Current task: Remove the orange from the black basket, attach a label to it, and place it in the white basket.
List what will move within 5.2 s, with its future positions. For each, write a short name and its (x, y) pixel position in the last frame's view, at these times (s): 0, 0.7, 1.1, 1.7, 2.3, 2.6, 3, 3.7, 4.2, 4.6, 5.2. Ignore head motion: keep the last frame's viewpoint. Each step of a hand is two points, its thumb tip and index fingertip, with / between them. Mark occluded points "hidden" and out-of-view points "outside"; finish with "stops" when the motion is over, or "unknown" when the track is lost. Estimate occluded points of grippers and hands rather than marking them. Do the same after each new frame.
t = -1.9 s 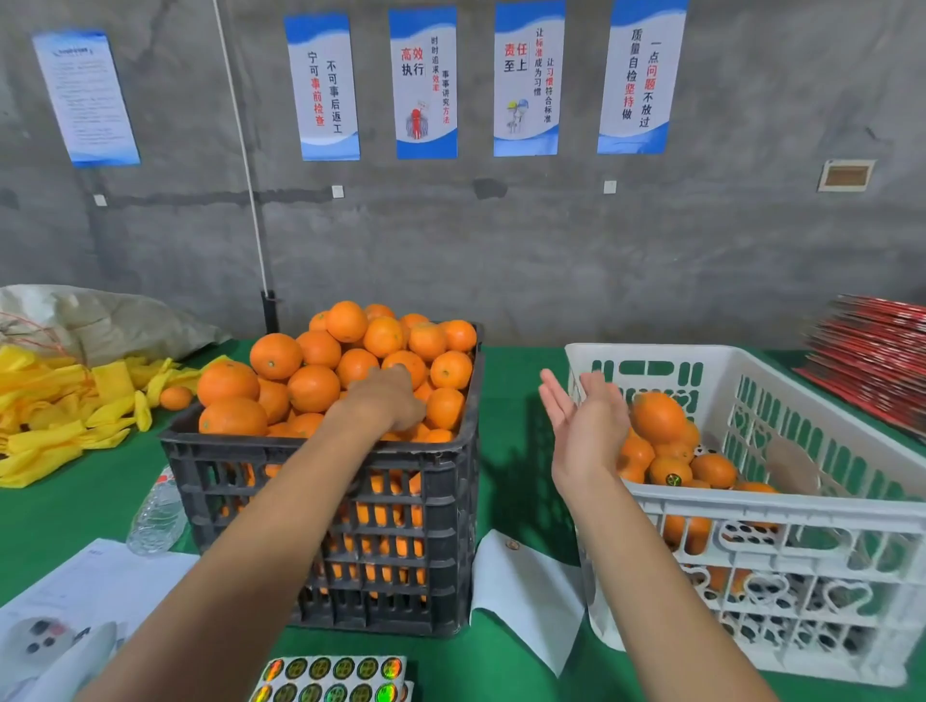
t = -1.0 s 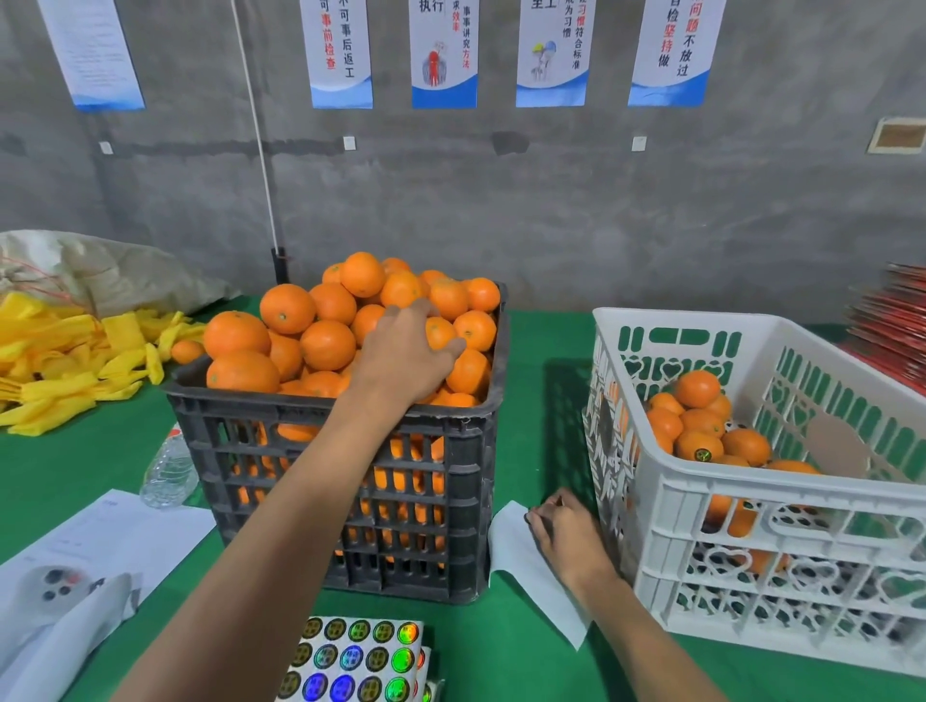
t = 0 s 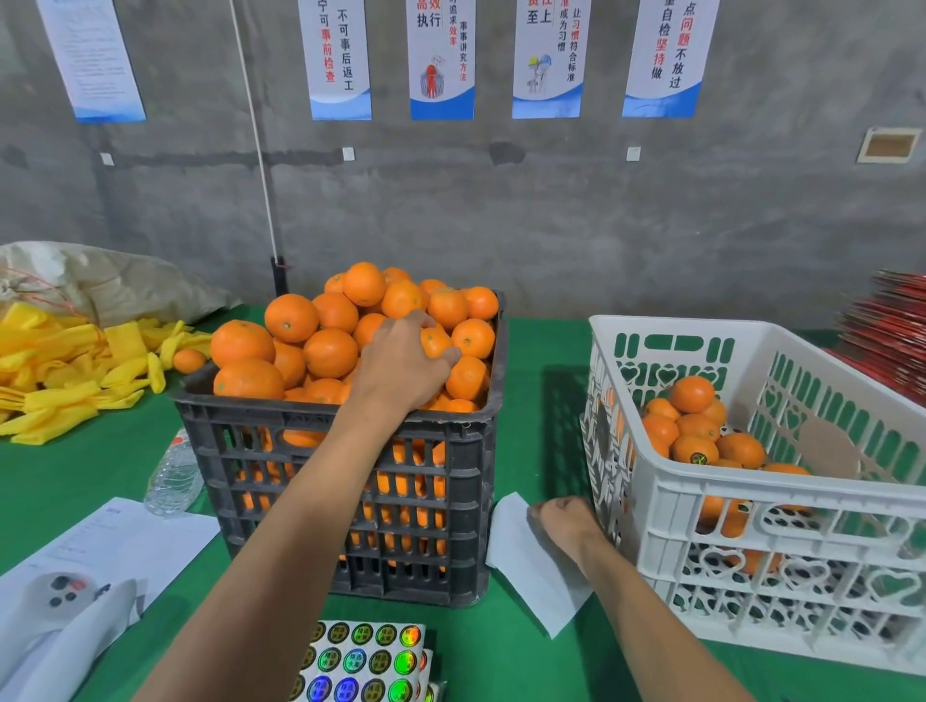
blank white backing sheet: (532, 564) (532, 568) (545, 567) (545, 567) (545, 567) (536, 587) (534, 593) outside outside outside outside
sheet of round holographic stickers: (359, 663) (359, 663) (359, 663) (359, 663) (359, 663) (359, 663) (359, 663) (359, 663) (359, 663) outside (477, 697)
orange: (433, 343) (431, 344) (481, 326) (590, 324) hidden hidden hidden hidden hidden hidden hidden
orange: (242, 344) (242, 344) (242, 344) (242, 344) (311, 331) (346, 324) (430, 352) (438, 370) stops
round sticker: hidden (540, 503) (519, 323) hidden hidden hidden hidden hidden hidden hidden hidden
left hand: (460, 348)/(432, 319) (458, 349)/(431, 317) (500, 350)/(490, 294) (445, 330)/(423, 291) (263, 364)/(242, 339) (363, 342)/(341, 301) (452, 363)/(426, 329) (471, 394)/(445, 356) (475, 385)/(426, 349) stops
right hand: (539, 517)/(536, 525) (546, 508)/(544, 531) (529, 328)/(529, 334) (599, 313)/(563, 330) (554, 412)/(563, 397) (499, 520)/(515, 493) (510, 570)/(510, 530) (512, 652)/(512, 617) (529, 639)/(552, 625) outside/(367, 650) (512, 631)/(498, 626)

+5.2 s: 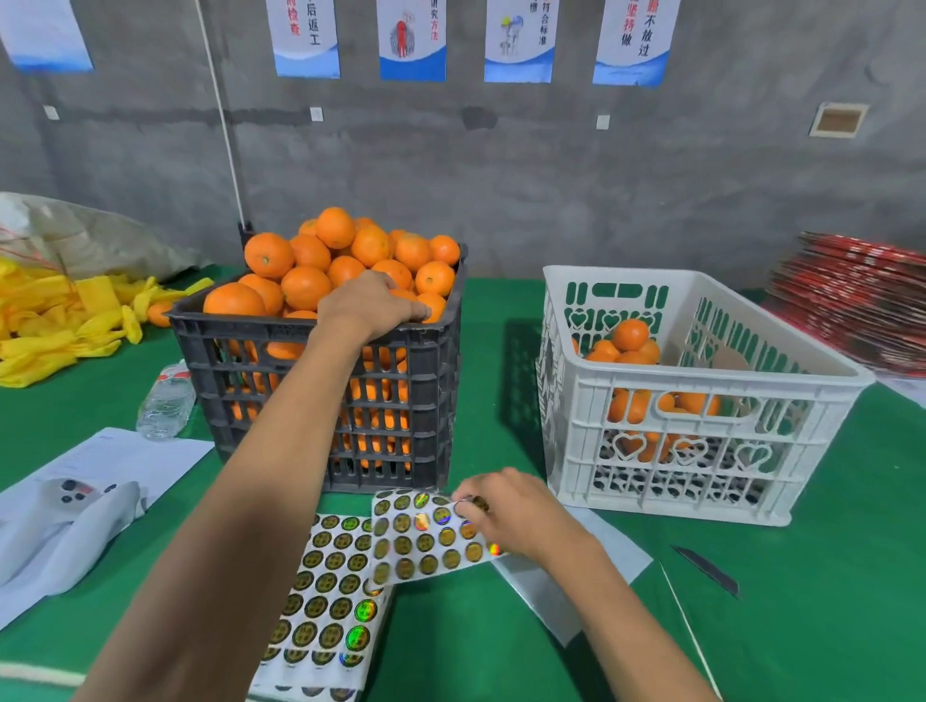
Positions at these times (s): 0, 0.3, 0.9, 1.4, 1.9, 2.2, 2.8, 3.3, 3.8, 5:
sheet of round holographic stickers: (431, 534) (485, 550) (491, 532) (496, 530) (503, 509) (503, 509) (503, 509) (503, 509) (494, 522) (495, 527)
orange: (402, 300) (403, 300) (404, 300) (403, 300) (445, 267) (452, 261) hidden hidden hidden hidden
orange: (268, 255) (268, 255) (268, 255) (268, 255) (268, 255) (268, 255) (306, 253) (301, 238) (404, 284) (398, 287)
left hand: (432, 306)/(390, 281) (432, 306)/(390, 280) (429, 303)/(393, 290) (431, 304)/(392, 285) (469, 298)/(452, 240) (465, 284)/(453, 232) (297, 264)/(268, 234) (313, 256)/(285, 225) (428, 295)/(397, 256) (421, 298)/(389, 258)
right hand: (462, 500)/(453, 501) (507, 515)/(499, 517) (476, 509)/(472, 498) (502, 480)/(512, 497) (492, 254)/(496, 287) (487, 245)/(473, 288) (536, 284)/(538, 283) (492, 358)/(491, 350) (476, 492)/(469, 476) (474, 479)/(471, 483)

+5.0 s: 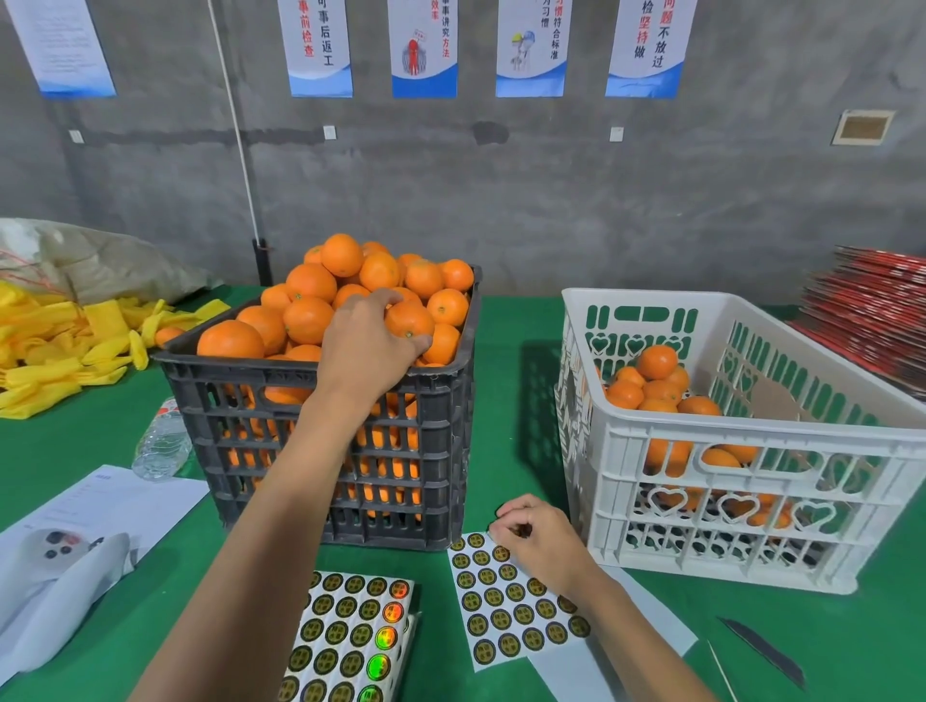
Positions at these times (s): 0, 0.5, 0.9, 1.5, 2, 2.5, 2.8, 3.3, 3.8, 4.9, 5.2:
sheet of round holographic stickers: (517, 598) (525, 578) (525, 578) (525, 578) (518, 583) (516, 574) (517, 558) (517, 558) (517, 558) (515, 576) (515, 578)
orange: (407, 323) (472, 313) (554, 306) hidden hidden hidden hidden hidden hidden hidden hidden
orange: hidden hidden hidden hidden (432, 317) (435, 324) (439, 317) (444, 283) (635, 312) hidden hidden
round sticker: hidden hidden hidden hidden hidden hidden (512, 457) (564, 387) (624, 307) hidden hidden
left hand: (431, 335)/(397, 291) (492, 337)/(469, 283) (483, 330)/(468, 272) (354, 363)/(334, 346) (456, 318)/(428, 329) (455, 325)/(423, 338) (462, 314)/(426, 293) (463, 260)/(432, 259) (441, 328)/(427, 297) (460, 335)/(422, 319) (458, 334)/(420, 314)
right hand: (490, 530)/(488, 534) (514, 304)/(500, 307) (554, 292)/(538, 306) (493, 498)/(488, 507) (493, 559)/(491, 539) (502, 538)/(507, 551) (520, 455)/(514, 466) (467, 313)/(473, 281) (594, 308)/(599, 304) (499, 572)/(494, 543) (496, 569)/(495, 546)

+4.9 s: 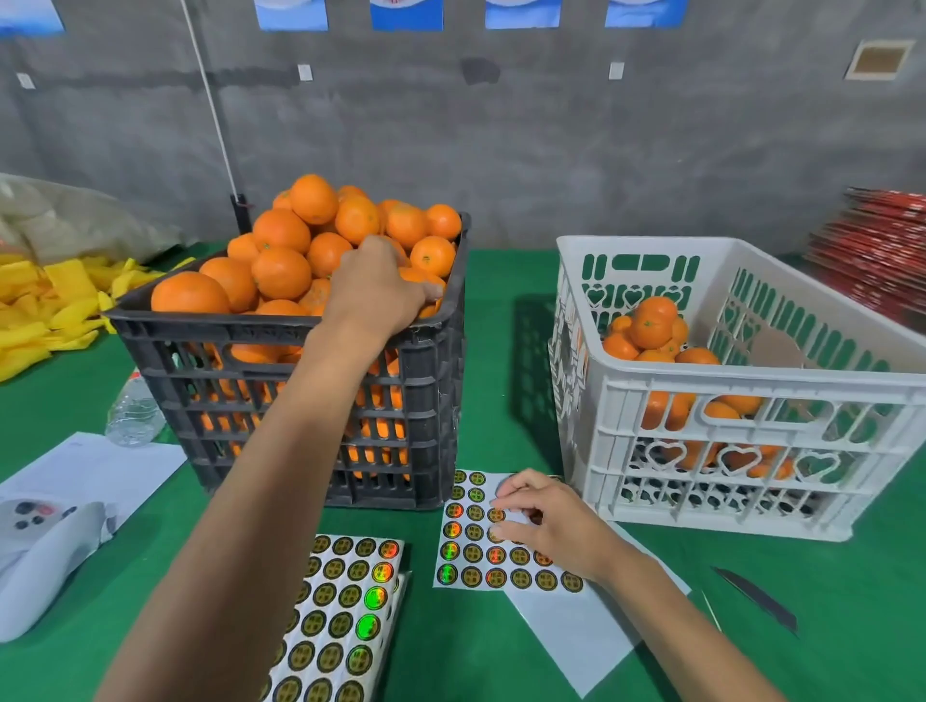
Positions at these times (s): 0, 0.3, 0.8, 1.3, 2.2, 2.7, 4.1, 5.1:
orange: (418, 285) (416, 285) (410, 282) (427, 257) (695, 342) hidden hidden hidden
left hand: (445, 283)/(403, 267) (443, 282)/(400, 262) (441, 284)/(404, 275) (450, 235)/(403, 222) (417, 287)/(376, 261) (425, 306)/(422, 274) (439, 297)/(402, 281) (440, 291)/(396, 263)
right hand: (491, 530)/(486, 501) (488, 527)/(487, 504) (489, 509)/(491, 508) (508, 312)/(504, 311) (549, 250)/(590, 244) (508, 375)/(505, 350) (469, 500)/(473, 473) (479, 456)/(482, 460)

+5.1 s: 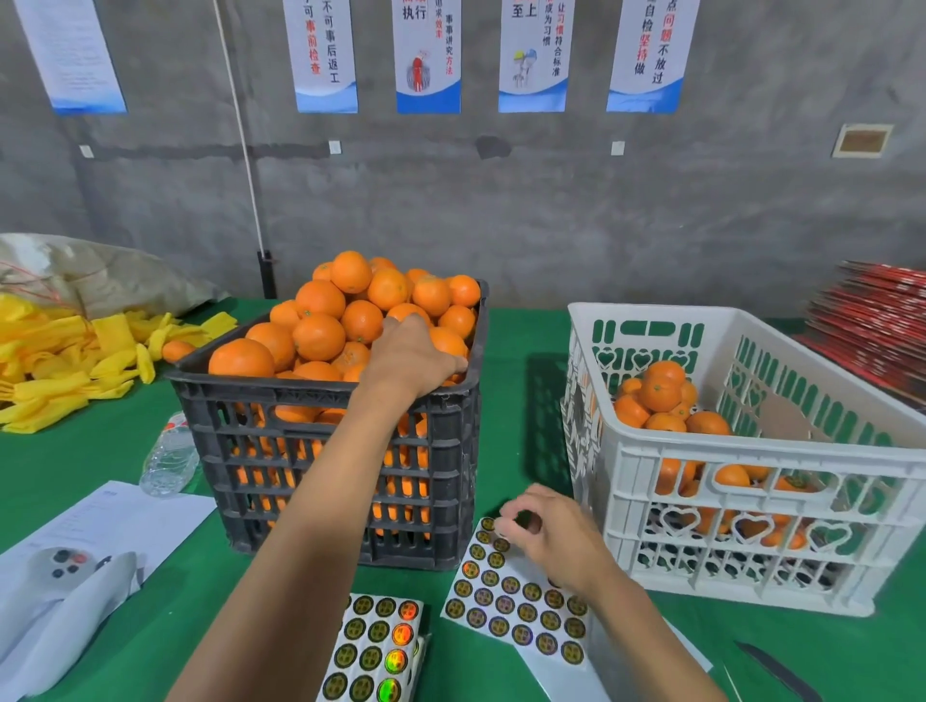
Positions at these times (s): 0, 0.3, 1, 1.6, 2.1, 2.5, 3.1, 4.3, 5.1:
sheet of round holographic stickers: (521, 593) (518, 597) (520, 477) (522, 492) (522, 492) (522, 492) (519, 515) (519, 553) (515, 559)
orange: (446, 346) (444, 346) (444, 343) (450, 316) (562, 303) (757, 423) hidden hidden hidden
orange: (320, 300) (320, 300) (320, 300) (320, 300) (320, 300) (320, 299) (434, 339) stops
left hand: (465, 359)/(424, 332) (465, 359)/(423, 334) (465, 357)/(424, 329) (477, 335)/(444, 292) (446, 318)/(436, 267) (333, 342)/(307, 314) (459, 350)/(407, 315) stops
right hand: (498, 518)/(500, 522) (492, 564)/(492, 554) (505, 460)/(505, 456) (470, 308)/(471, 302) (589, 294)/(554, 312) (561, 334)/(567, 324) (487, 519)/(488, 517) (501, 536)/(497, 517) (492, 521)/(491, 518)

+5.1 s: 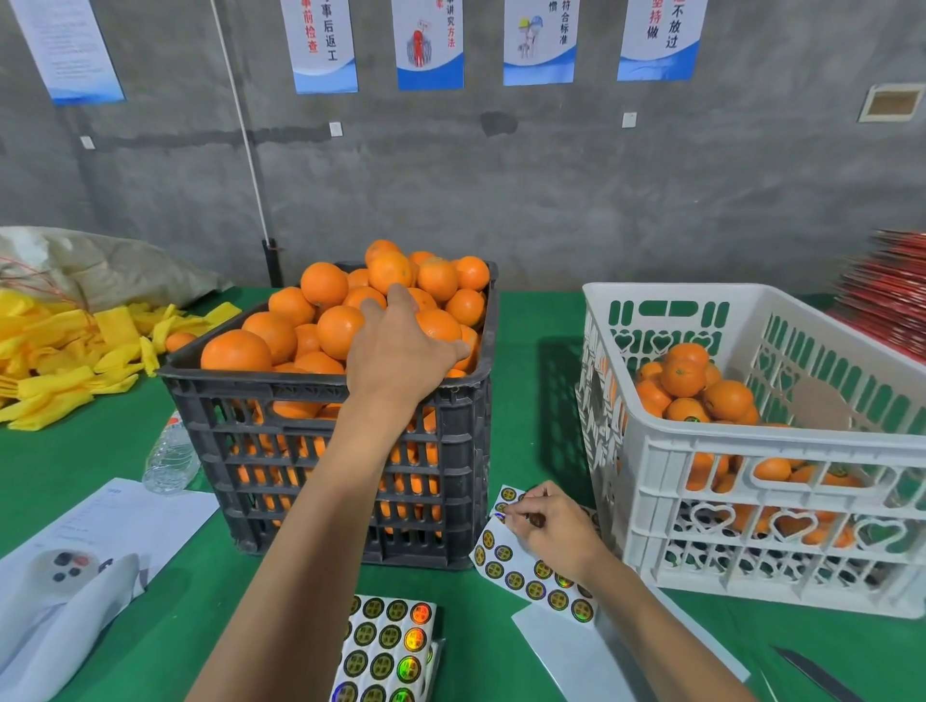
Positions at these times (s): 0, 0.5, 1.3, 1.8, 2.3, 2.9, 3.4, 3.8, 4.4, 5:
blank white backing sheet: (600, 651) (600, 651) (600, 651) (600, 651) (600, 651) (600, 651) (600, 651) outside outside outside
sheet of round holographic stickers: (532, 557) (533, 557) (534, 560) (535, 560) (549, 559) (549, 559) (565, 579) (531, 539) (543, 593) (555, 637)
orange: (435, 330) (434, 330) (435, 329) (435, 330) (475, 290) (713, 310) hidden hidden hidden hidden
left hand: (467, 343)/(414, 307) (466, 342)/(412, 308) (465, 339)/(410, 307) (468, 340)/(412, 306) (504, 315)/(464, 265) (634, 354)/(649, 306) (572, 467)/(570, 455) (531, 558)/(534, 573) (542, 591)/(530, 579) (587, 628)/(559, 618)
right hand: (507, 515)/(506, 512) (511, 525)/(514, 523) (514, 523)/(509, 521) (536, 483)/(539, 498) (514, 286)/(507, 289) (638, 321)/(629, 320) (575, 422)/(557, 392) (563, 541)/(550, 518) (621, 594)/(617, 588) (659, 628)/(653, 605)

